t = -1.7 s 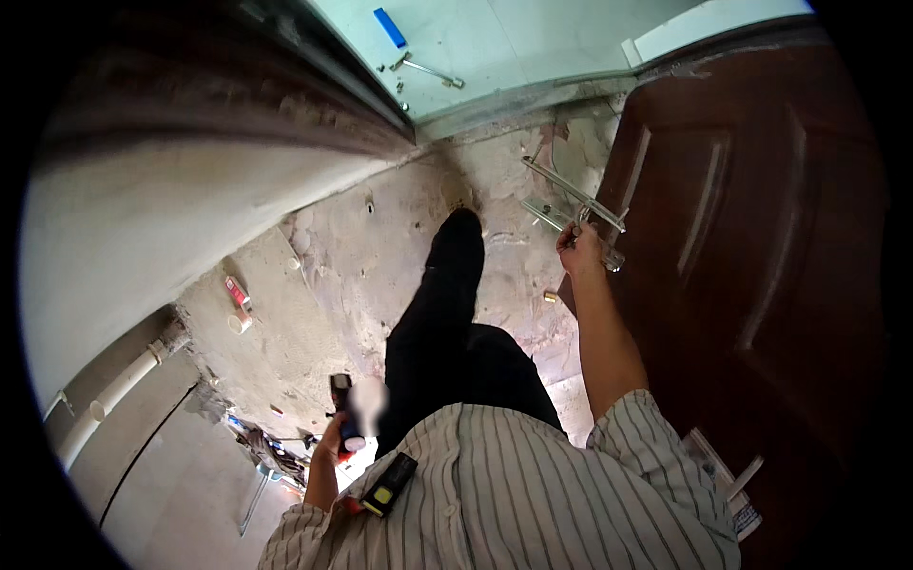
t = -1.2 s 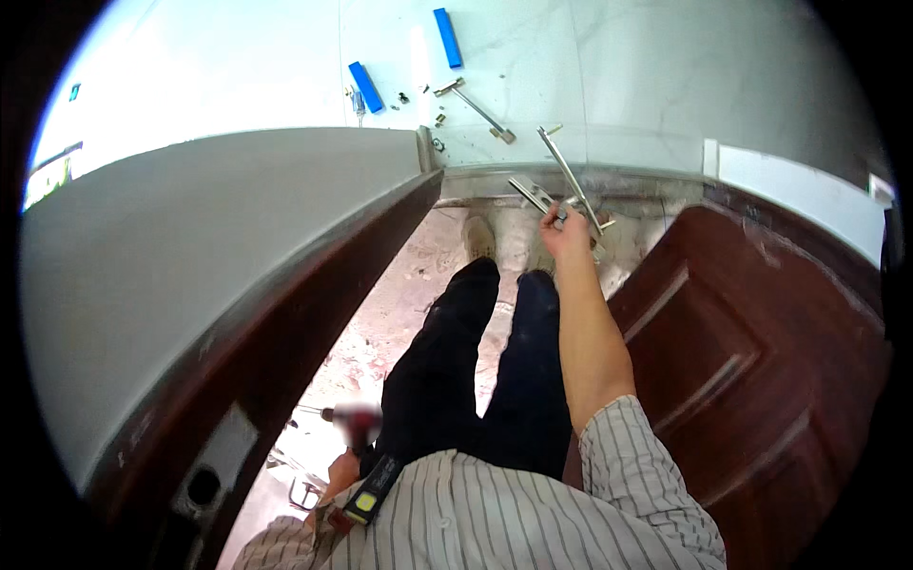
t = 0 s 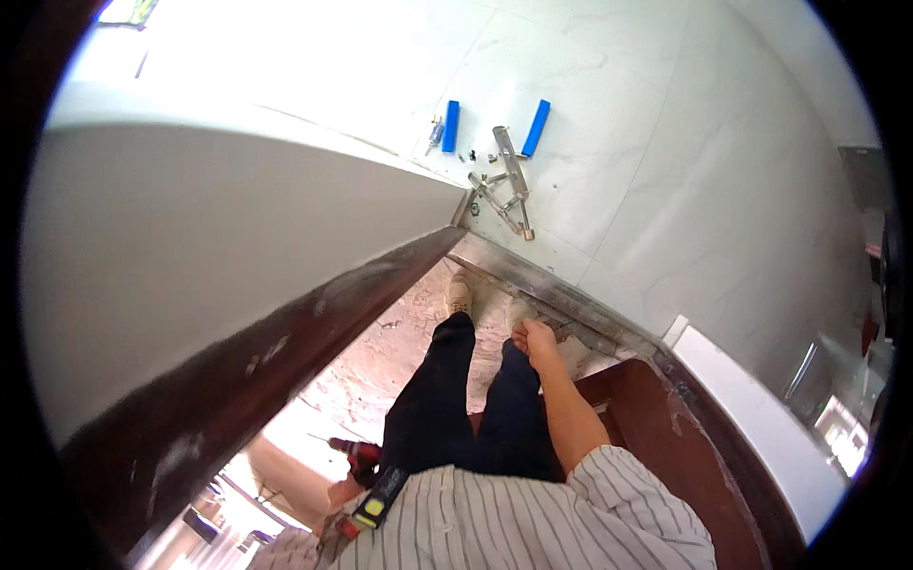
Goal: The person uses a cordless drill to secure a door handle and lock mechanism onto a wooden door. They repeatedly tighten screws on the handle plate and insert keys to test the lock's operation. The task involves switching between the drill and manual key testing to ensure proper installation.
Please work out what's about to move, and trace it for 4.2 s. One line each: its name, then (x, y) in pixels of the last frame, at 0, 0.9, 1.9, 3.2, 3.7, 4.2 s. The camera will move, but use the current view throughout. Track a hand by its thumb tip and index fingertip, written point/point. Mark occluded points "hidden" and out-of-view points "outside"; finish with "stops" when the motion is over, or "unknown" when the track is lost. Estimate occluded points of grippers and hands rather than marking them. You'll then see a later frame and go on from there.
red and black cordless drill: (362, 459) (359, 451) (380, 432) (381, 425) (388, 418) (393, 435)
orange-handled screwdriver: hidden (389, 472) (386, 427) (390, 420) (397, 412) (406, 440)
long thin metal screw: hidden hidden hidden (413, 260) (412, 287) (298, 368)
left hand: (371, 465)/(363, 469) (350, 447)/(370, 446) (373, 449)/(387, 419) (370, 440)/(395, 414) (384, 430)/(404, 414) (391, 443)/(410, 431)
right hand: (526, 319)/(521, 322) (517, 346)/(523, 344) (402, 234)/(397, 226) (416, 261)/(418, 255) (414, 292)/(419, 293) (296, 368)/(302, 371)

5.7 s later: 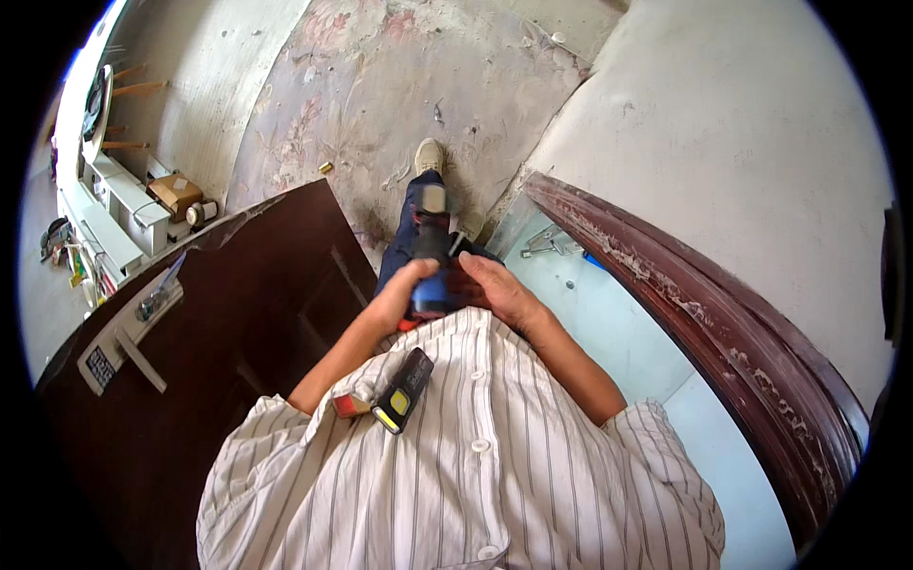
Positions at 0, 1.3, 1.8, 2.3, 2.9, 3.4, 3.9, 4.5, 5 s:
red and black cordless drill: (431, 249) (288, 101) (346, 72) (483, 235) (461, 303) (468, 288) (489, 173) (526, 53) (522, 49)
orange-handled screwdriver: (408, 323) hidden (314, 137) (357, 249) (409, 355) (412, 345) (442, 208) (490, 86) (484, 83)
dark brown wooden door: (207, 356) (207, 356) (207, 356) (207, 356) (207, 356) (207, 356) (207, 356) (215, 423) (193, 382)
left hand: (430, 263)/(441, 280) (292, 95)/(293, 117) (350, 78)/(351, 107) (484, 297)/(455, 269) (442, 322)/(439, 309) (436, 306)/(441, 315) (168, 364)/(157, 361) (111, 368)/(110, 396) (109, 376)/(114, 403)
right hand: (469, 255)/(450, 268) (544, 194)/(537, 202) (510, 147)/(507, 152) (486, 229)/(473, 233) (460, 296)/(446, 296) (472, 276)/(450, 278) (505, 154)/(475, 164) (529, 35)/(519, 40) (524, 32)/(519, 36)

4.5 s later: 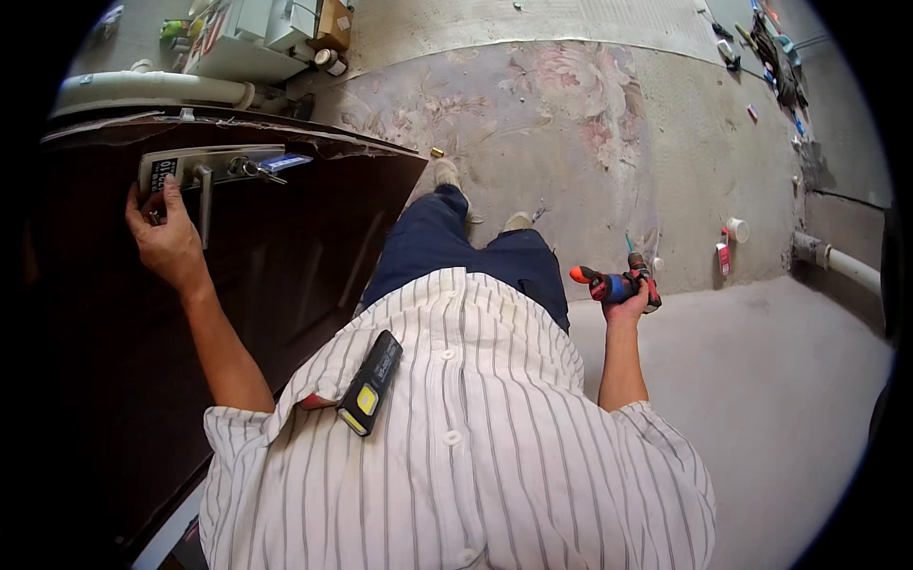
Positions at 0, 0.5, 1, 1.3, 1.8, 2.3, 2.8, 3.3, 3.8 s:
red and black cordless drill: (626, 285) (628, 277) (630, 302) (616, 329) (571, 364) (495, 411) (419, 429) (420, 438) (420, 448)
orange-handled screwdriver: (586, 275) (586, 267) (590, 288) (573, 312) (531, 336) hidden hidden hidden hidden
dark brown wooden door: (214, 292) (222, 240) (243, 217) (215, 184) (215, 184) (215, 184) (215, 184) (215, 184) (222, 234)
left hand: (172, 178)/(146, 186) (160, 171)/(141, 187) (150, 187)/(145, 185) (254, 86)/(254, 82) (440, 106)/(450, 100) (464, 163)/(474, 164) (319, 185)/(321, 175) (187, 217)/(185, 199) (220, 155)/(216, 140)
right hand: (641, 278)/(633, 275) (642, 269)/(637, 267) (647, 293)/(640, 294) (632, 322)/(626, 320) (589, 362)/(583, 360) (487, 406)/(504, 409) (413, 425)/(410, 428) (437, 415)/(434, 415) (407, 446)/(406, 449)

